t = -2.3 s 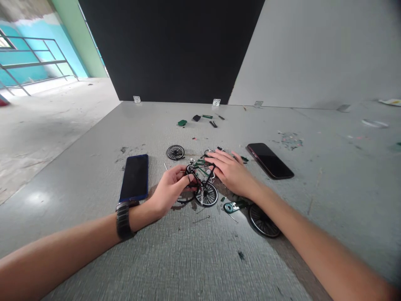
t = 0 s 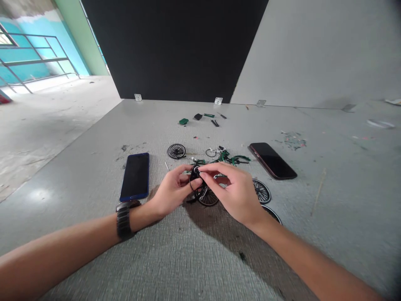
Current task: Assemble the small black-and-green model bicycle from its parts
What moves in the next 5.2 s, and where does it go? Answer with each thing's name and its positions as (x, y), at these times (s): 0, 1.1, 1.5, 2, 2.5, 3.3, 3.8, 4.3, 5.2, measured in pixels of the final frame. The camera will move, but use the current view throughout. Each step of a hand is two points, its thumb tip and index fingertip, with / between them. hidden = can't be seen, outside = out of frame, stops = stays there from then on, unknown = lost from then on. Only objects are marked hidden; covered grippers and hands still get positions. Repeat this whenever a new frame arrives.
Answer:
left hand: (205, 180)/(199, 172) (206, 184)/(201, 174) (205, 183)/(199, 174) (202, 178)/(199, 173) (201, 175)/(198, 175) stops
right hand: (204, 173)/(198, 171) (201, 173)/(202, 173) (201, 173)/(201, 174) (206, 177)/(198, 169) (238, 155)/(233, 151) (232, 174)/(231, 172) (236, 175)/(233, 176) (224, 175)/(225, 179) (232, 173)/(237, 178)

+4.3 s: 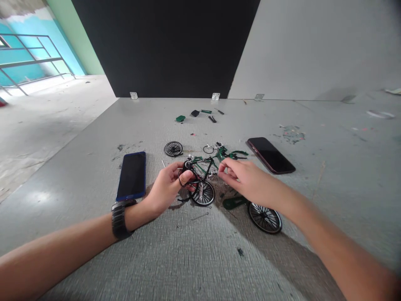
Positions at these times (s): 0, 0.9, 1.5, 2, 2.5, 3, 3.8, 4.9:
left hand: (194, 171)/(193, 170) (195, 170)/(194, 170) (194, 171)/(194, 171) (195, 171)/(193, 170) (195, 172)/(194, 171) (195, 171)/(194, 170) (197, 175)/(193, 171) (200, 179)/(196, 173)
right hand: (220, 171)/(222, 175) (229, 168)/(234, 174) (242, 166)/(238, 171) (241, 168)/(232, 170) (239, 168)/(231, 171) (238, 168)/(229, 172) (219, 172)/(204, 170) (207, 178)/(201, 177)

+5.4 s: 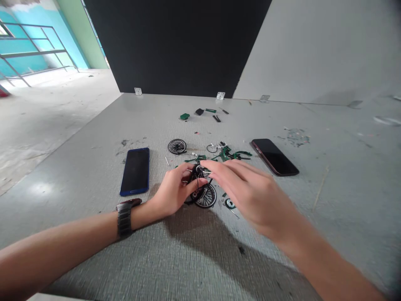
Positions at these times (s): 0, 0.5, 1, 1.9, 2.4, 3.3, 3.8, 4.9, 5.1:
left hand: (207, 180)/(201, 174) (205, 178)/(200, 173) (204, 171)/(198, 171) (203, 172)/(198, 171) (204, 173)/(198, 171) stops
right hand: (222, 178)/(203, 166) (221, 164)/(214, 159) (227, 172)/(233, 177) (236, 175)/(239, 180) (233, 171)/(237, 175) (238, 162)/(239, 165) (243, 168)/(239, 170) (241, 166)/(236, 168) (239, 168)/(231, 169)

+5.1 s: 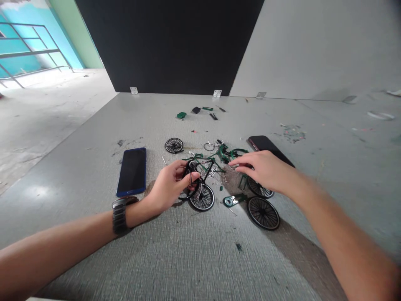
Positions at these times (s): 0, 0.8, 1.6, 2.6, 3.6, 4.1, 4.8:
left hand: (200, 173)/(195, 170) (200, 173)/(194, 170) (200, 173)/(194, 170) (202, 179)/(191, 171) stops
right hand: (236, 166)/(228, 167) (236, 165)/(226, 167) (231, 162)/(224, 166) (210, 173)/(199, 170) (213, 177)/(201, 172) (213, 174)/(202, 169) (216, 177)/(195, 167)

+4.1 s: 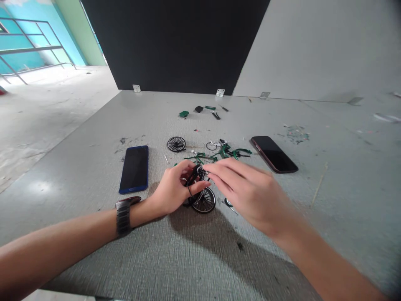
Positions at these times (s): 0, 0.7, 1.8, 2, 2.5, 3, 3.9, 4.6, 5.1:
black model bicycle frame: (197, 175) (197, 174) (196, 173) (195, 173) (195, 172) (194, 172) (192, 166) (190, 164) (188, 165)
small screwdriver: hidden hidden (213, 174) (215, 171) (215, 171) (211, 173) (208, 170) (206, 169) (205, 175)
left hand: (209, 183)/(197, 176) (208, 181)/(199, 175) (207, 179)/(197, 174) (206, 179)/(196, 173) (205, 179)/(192, 173) (205, 180)/(192, 173) (198, 174)/(194, 161) (198, 173)/(191, 157) (200, 174)/(191, 159)
right hand: (218, 174)/(206, 169) (221, 177)/(200, 166) (218, 177)/(207, 173) (221, 173)/(212, 171) (214, 174)/(221, 172) (211, 174)/(224, 181) (213, 172)/(222, 181) (212, 174)/(214, 174) (212, 172)/(213, 176)

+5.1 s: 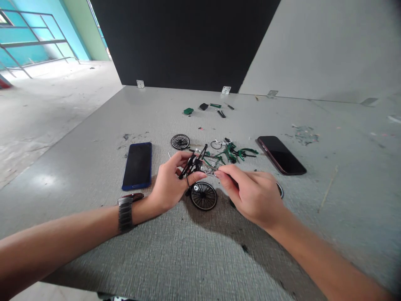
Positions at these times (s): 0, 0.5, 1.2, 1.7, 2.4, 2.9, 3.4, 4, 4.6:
black model bicycle frame: (194, 163) (195, 170) (200, 170) (200, 167) (199, 172) stops
black spoked model wheel: (204, 196) (214, 215) stops
small screwdriver: (212, 174) hidden hidden hidden (218, 184) (207, 200) (202, 207) (202, 209) (212, 209)
left hand: (206, 173)/(197, 158) (207, 174)/(201, 163) (203, 167)/(203, 159) (202, 167)/(202, 157) (206, 174)/(206, 161) (206, 172)/(207, 161) (206, 173)/(209, 160) (203, 172)/(207, 162) (205, 176)/(209, 167)
right hand: (219, 172)/(220, 176) (210, 176)/(211, 187) (215, 171)/(216, 180) (217, 173)/(219, 179) (219, 175)/(225, 190) (212, 181)/(213, 193) (210, 184)/(213, 196) (214, 185)/(213, 196) (218, 187)/(215, 196)

